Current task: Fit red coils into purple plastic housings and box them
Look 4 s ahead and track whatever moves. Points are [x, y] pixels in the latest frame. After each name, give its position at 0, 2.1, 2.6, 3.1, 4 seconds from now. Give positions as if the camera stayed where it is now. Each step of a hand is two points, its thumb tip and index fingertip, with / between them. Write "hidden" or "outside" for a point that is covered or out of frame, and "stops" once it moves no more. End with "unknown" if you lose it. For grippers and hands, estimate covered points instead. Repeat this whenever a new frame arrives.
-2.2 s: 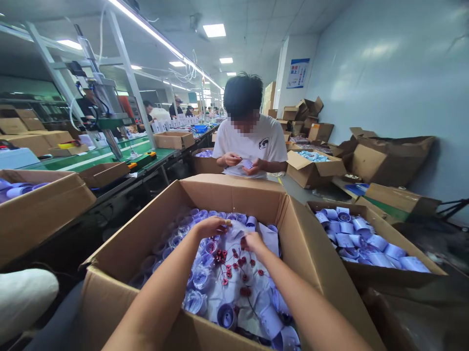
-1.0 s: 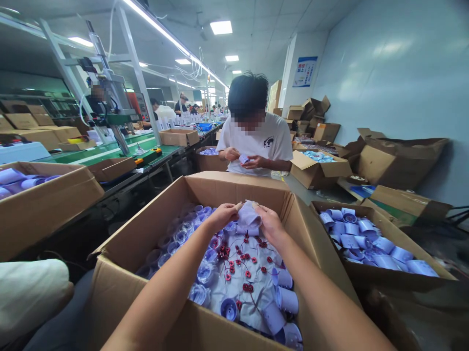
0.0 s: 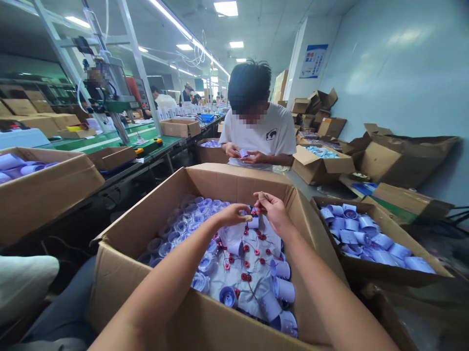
purple plastic housing: [235, 249] [235, 249] [235, 249] [235, 249] [241, 224]

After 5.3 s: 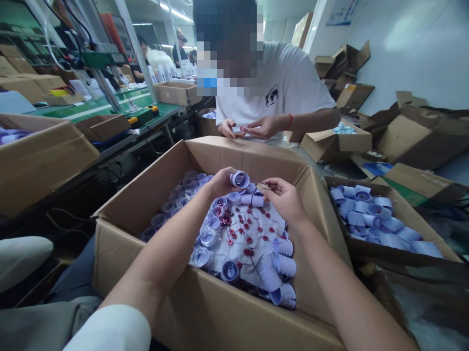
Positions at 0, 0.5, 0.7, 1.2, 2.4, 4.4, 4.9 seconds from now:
purple plastic housing: [240, 179] [243, 179] [243, 179] [252, 180] [263, 187] hidden hidden
left hand: [238, 173]/[243, 173] [240, 172]/[246, 172] [239, 172]/[245, 171] [248, 175]/[254, 166] [258, 178]/[266, 175] unknown
right hand: [258, 187]/[260, 185] [257, 188]/[260, 186] [259, 186]/[261, 185] [261, 188]/[260, 181] [263, 189]/[265, 180] [244, 236]/[245, 230] [259, 185]/[254, 186]

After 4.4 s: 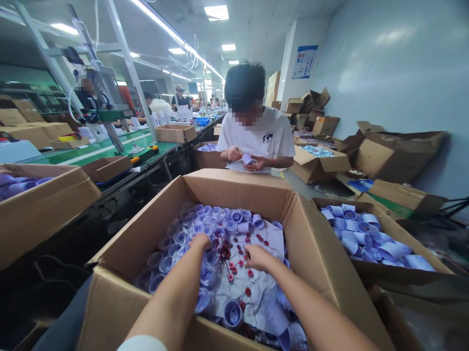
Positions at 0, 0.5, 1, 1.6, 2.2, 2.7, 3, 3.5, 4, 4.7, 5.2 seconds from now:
purple plastic housing: hidden [244, 227] [241, 219] [237, 206] [239, 208] [237, 205] [239, 207] [238, 205] [236, 205] [242, 208] [248, 213]
red wired coil: [245, 255] hidden hidden [261, 200] [254, 211] [251, 216] [251, 215] [252, 214] [250, 215] [255, 213] [250, 214]
right hand: [246, 268]/[247, 261] [255, 213]/[251, 214] [252, 212]/[246, 211] [261, 201]/[259, 198] [251, 212]/[249, 206] [250, 218]/[244, 214] [248, 218]/[243, 214] [251, 217]/[246, 211] [248, 218]/[244, 213] [256, 216]/[251, 211] [253, 216]/[248, 211]

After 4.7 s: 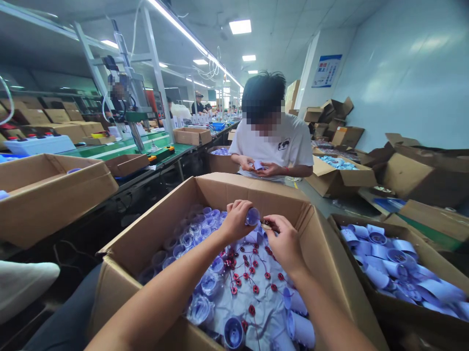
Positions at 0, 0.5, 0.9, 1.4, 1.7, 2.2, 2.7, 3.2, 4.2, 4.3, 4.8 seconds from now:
purple plastic housing: [252, 216] [258, 222] [259, 226] [256, 223] [256, 223] [257, 224] [256, 223] [257, 222] [261, 227] [263, 228] [269, 235]
left hand: [254, 224]/[254, 211] [260, 230]/[261, 215] [263, 235]/[266, 219] [263, 235]/[262, 217] [263, 234]/[262, 217] [260, 234]/[263, 217] [262, 232]/[262, 214] [264, 231]/[262, 212] [269, 234]/[266, 217] [270, 235]/[268, 217] [273, 242]/[272, 229]

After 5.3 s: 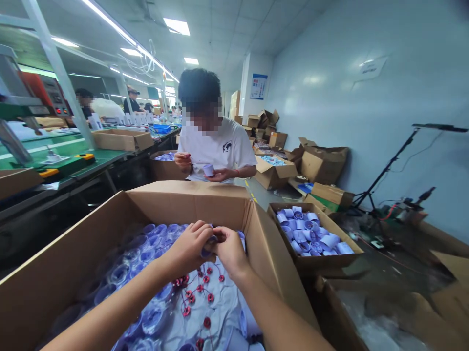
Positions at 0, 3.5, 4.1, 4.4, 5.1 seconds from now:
red wired coil: hidden hidden [208, 323] [210, 290] [216, 222]
left hand: [215, 255]/[214, 241] [199, 350]/[198, 333] [185, 273]/[201, 249] [190, 252]/[209, 236] [185, 261]/[205, 233]
right hand: [201, 243]/[205, 234] [222, 319]/[214, 315] [217, 334]/[213, 326] [209, 332]/[202, 334] [210, 227]/[210, 222]

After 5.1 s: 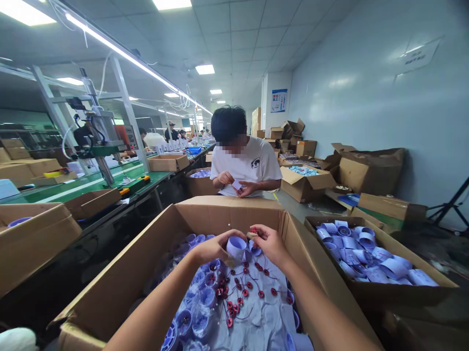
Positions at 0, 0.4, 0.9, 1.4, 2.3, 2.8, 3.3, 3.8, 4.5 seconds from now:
purple plastic housing: [236, 249] [233, 241] [231, 242] [227, 235] [231, 233] [238, 236] [240, 237] [245, 244] [247, 245]
red wired coil: [254, 231] [250, 239] [253, 233] [256, 228] [247, 240] [245, 241] [247, 239] [245, 243] [246, 246]
left hand: [230, 265]/[244, 240] [229, 253]/[242, 226] [227, 255]/[241, 228] [221, 248]/[232, 227] [230, 244]/[234, 226] [244, 248]/[240, 229] [238, 247]/[242, 225] [246, 252]/[246, 235] [248, 253]/[249, 237]
right hand: [249, 236]/[248, 231] [246, 242]/[247, 241] [249, 237]/[247, 231] [252, 231]/[252, 227] [245, 244]/[243, 241] [245, 244]/[239, 240] [245, 243]/[244, 235] [245, 244]/[240, 240] [247, 246]/[249, 240]

